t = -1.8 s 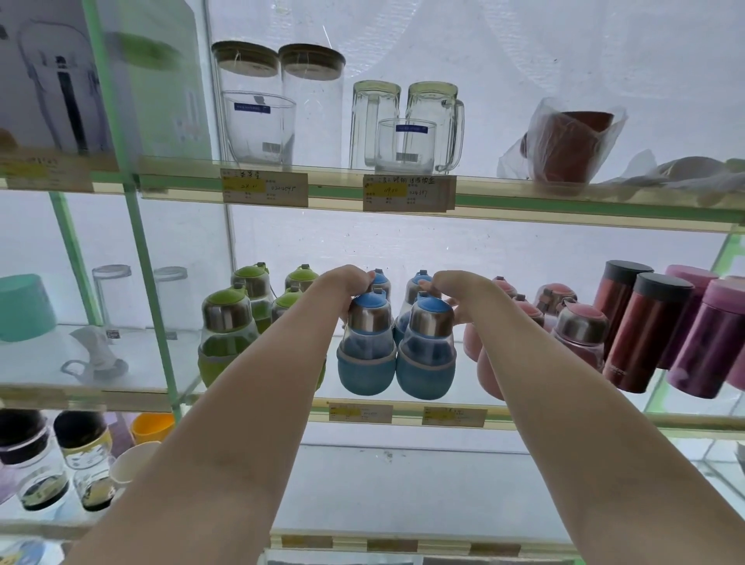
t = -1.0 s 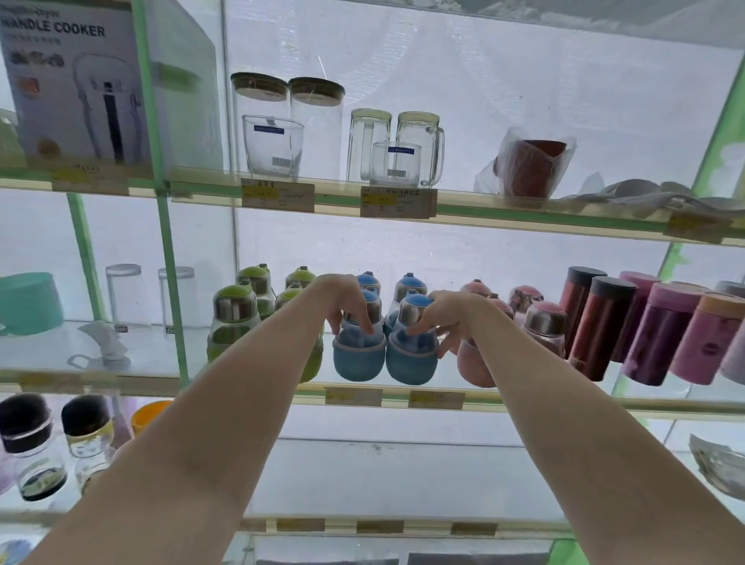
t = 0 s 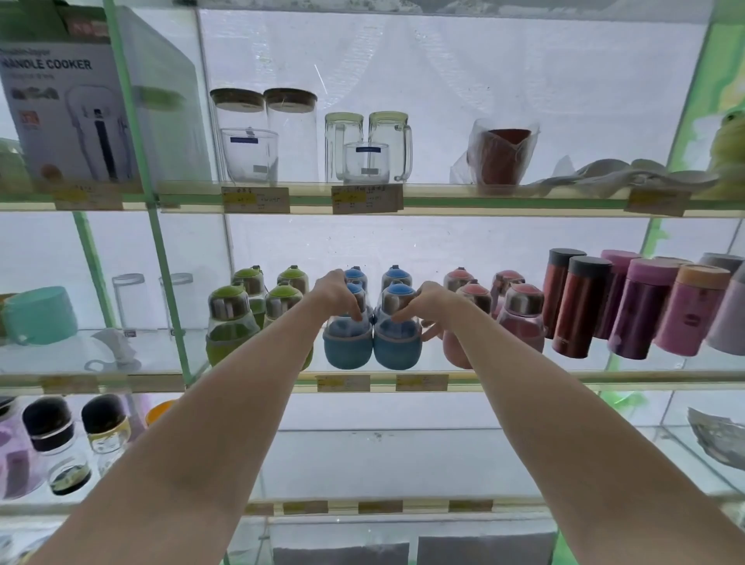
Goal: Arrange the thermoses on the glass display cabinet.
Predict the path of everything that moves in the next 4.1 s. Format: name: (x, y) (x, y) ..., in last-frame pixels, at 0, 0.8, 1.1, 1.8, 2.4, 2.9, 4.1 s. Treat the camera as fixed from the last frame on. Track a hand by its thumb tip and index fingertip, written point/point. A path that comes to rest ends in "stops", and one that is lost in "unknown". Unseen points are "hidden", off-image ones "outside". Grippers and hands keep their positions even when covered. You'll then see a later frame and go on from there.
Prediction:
left hand: (364, 320)/(349, 290) (452, 303)/(440, 285) (482, 293)/(471, 287) (459, 273)/(458, 278) (469, 286)/(467, 288) (467, 292)/(471, 292) (477, 286)/(464, 292)
right hand: (389, 324)/(408, 309) (497, 311)/(501, 301) (545, 292)/(544, 293) (514, 273)/(510, 269) (490, 276)/(507, 279) (485, 274)/(511, 273) (506, 277)/(505, 281)

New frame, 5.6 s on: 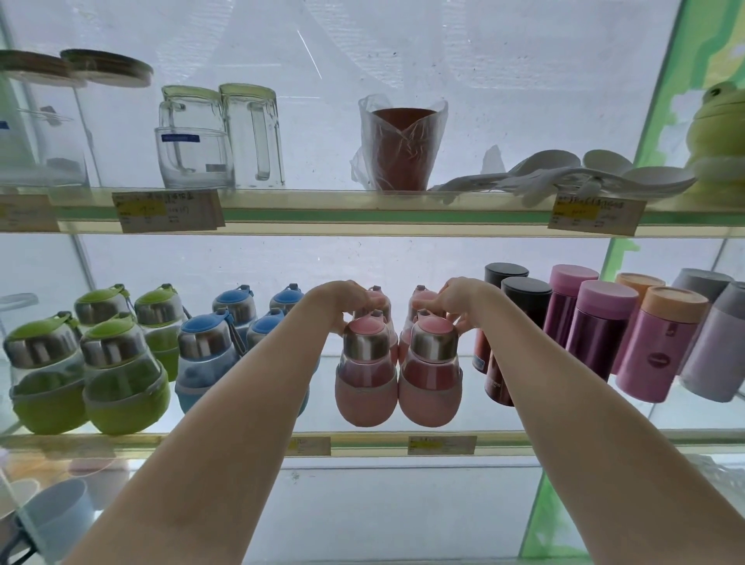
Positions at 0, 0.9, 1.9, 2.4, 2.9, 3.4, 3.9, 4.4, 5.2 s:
left hand: (385, 310)/(377, 315) (383, 326)/(370, 327) (400, 372)/(370, 323) (402, 364)/(364, 307) (403, 363)/(363, 309) (396, 368)/(365, 317) (396, 366)/(361, 319) (400, 366)/(367, 317) (376, 304)/(368, 312)
right hand: (417, 306)/(429, 318) (422, 317)/(442, 332) (421, 364)/(451, 324) (414, 373)/(452, 318) (417, 373)/(450, 316) (415, 373)/(444, 312) (416, 374)/(447, 308) (413, 359)/(436, 327) (412, 306)/(426, 310)

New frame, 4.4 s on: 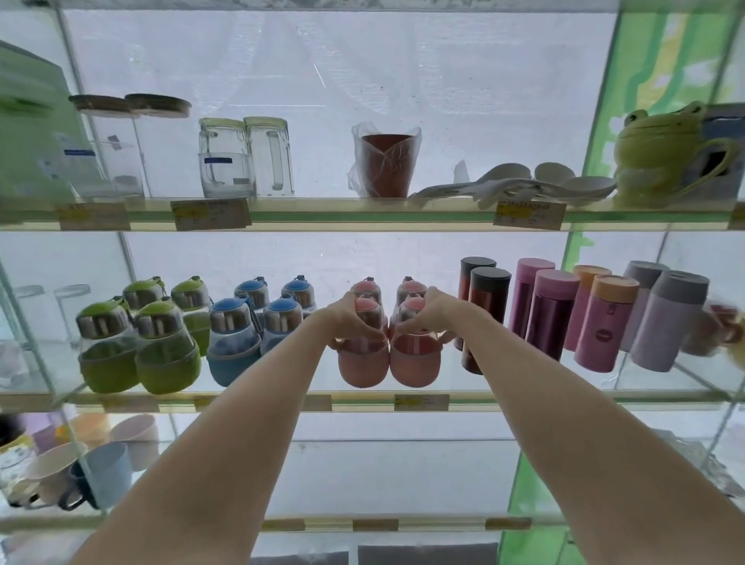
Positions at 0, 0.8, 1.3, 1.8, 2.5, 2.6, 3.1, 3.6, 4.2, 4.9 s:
left hand: (387, 338)/(362, 302) (369, 291)/(363, 298) (373, 295)/(367, 301) (374, 291)/(370, 299) (378, 291)/(365, 298) (379, 292)/(364, 300) (375, 292)/(367, 306) (363, 287)/(354, 291) (378, 273)/(385, 270) (490, 312)/(493, 309)
right hand: (397, 331)/(417, 308) (399, 292)/(410, 295) (396, 288)/(413, 299) (400, 287)/(414, 296) (400, 287)/(414, 293) (400, 287)/(412, 293) (397, 285)/(412, 294) (417, 273)/(424, 276) (435, 275)/(438, 281) (540, 318)/(536, 326)

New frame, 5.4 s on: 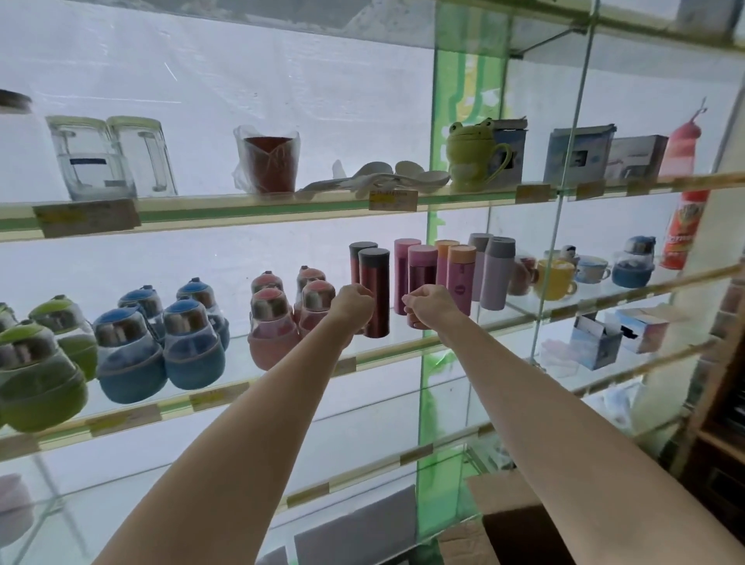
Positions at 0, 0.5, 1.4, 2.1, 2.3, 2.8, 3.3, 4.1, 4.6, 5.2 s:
left hand: (364, 303)/(374, 301) (368, 316)/(363, 302) (360, 296)/(364, 303) (365, 300)/(368, 309) (370, 300)/(367, 309) (370, 305)/(365, 305) (361, 305)/(364, 308) (359, 305)/(362, 310) (368, 305)/(372, 320) (408, 293)/(412, 297)
right hand: (407, 299)/(406, 303) (406, 305)/(399, 303) (388, 298)/(382, 313) (391, 293)/(376, 305) (393, 292)/(383, 308) (391, 299)/(384, 309) (387, 307)/(385, 312) (388, 309)/(383, 313) (409, 311)/(399, 312) (445, 302)/(436, 297)

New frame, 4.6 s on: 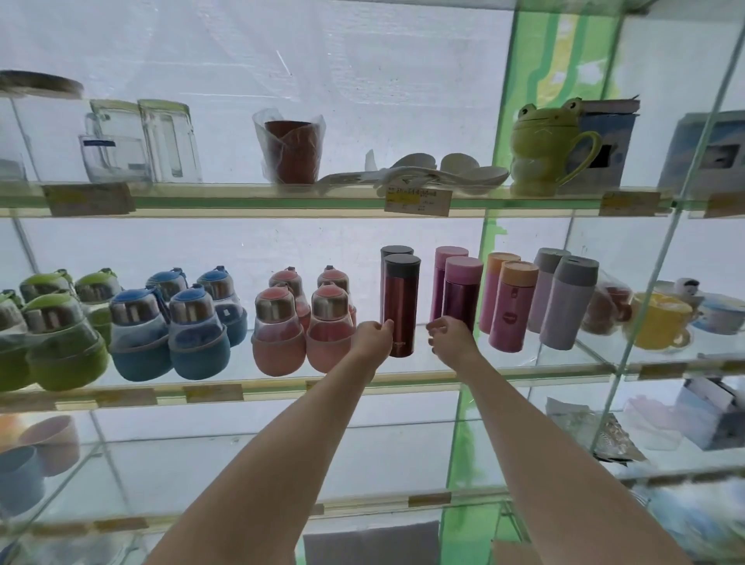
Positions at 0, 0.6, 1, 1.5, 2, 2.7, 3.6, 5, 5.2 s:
left hand: (388, 319)/(391, 337) (438, 313)/(444, 317) (441, 306)/(439, 318) (445, 310)/(442, 320) (455, 315)/(445, 311) (454, 321)/(444, 310) (454, 323)/(444, 309) (469, 312)/(467, 319) (489, 321)/(490, 326)
right hand: (438, 334)/(426, 333) (485, 330)/(476, 322) (476, 320)/(467, 323) (481, 302)/(459, 318) (469, 315)/(460, 324) (468, 315)/(462, 316) (469, 319)/(463, 307) (498, 328)/(494, 326) (521, 344)/(515, 340)

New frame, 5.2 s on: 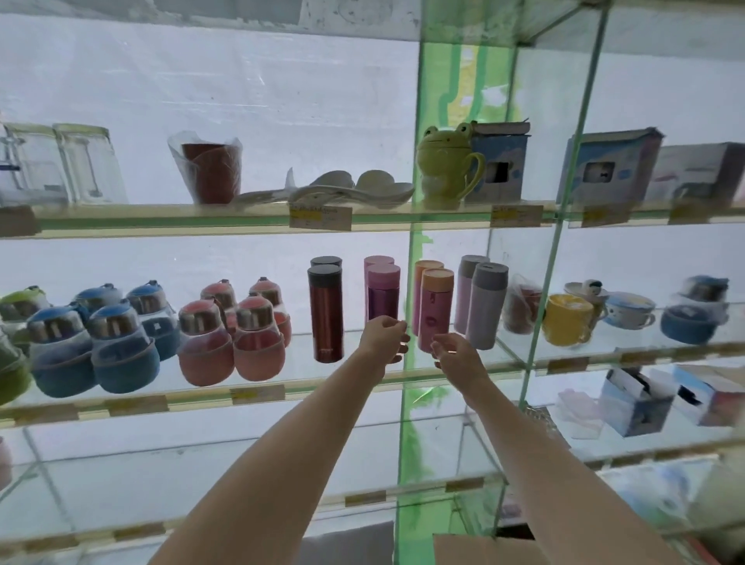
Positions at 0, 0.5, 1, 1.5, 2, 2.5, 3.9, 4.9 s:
left hand: (401, 325)/(404, 330) (422, 329)/(425, 331) (422, 331)/(418, 328) (431, 325)/(420, 326) (434, 335)/(421, 326) (438, 334)/(422, 327) (436, 327)/(421, 325) (457, 330)/(454, 326)
right hand: (433, 346)/(429, 342) (458, 344)/(454, 340) (449, 330)/(447, 324) (451, 328)/(448, 322) (442, 337)/(441, 318) (442, 340)/(441, 315) (440, 331)/(441, 319) (480, 328)/(480, 325)

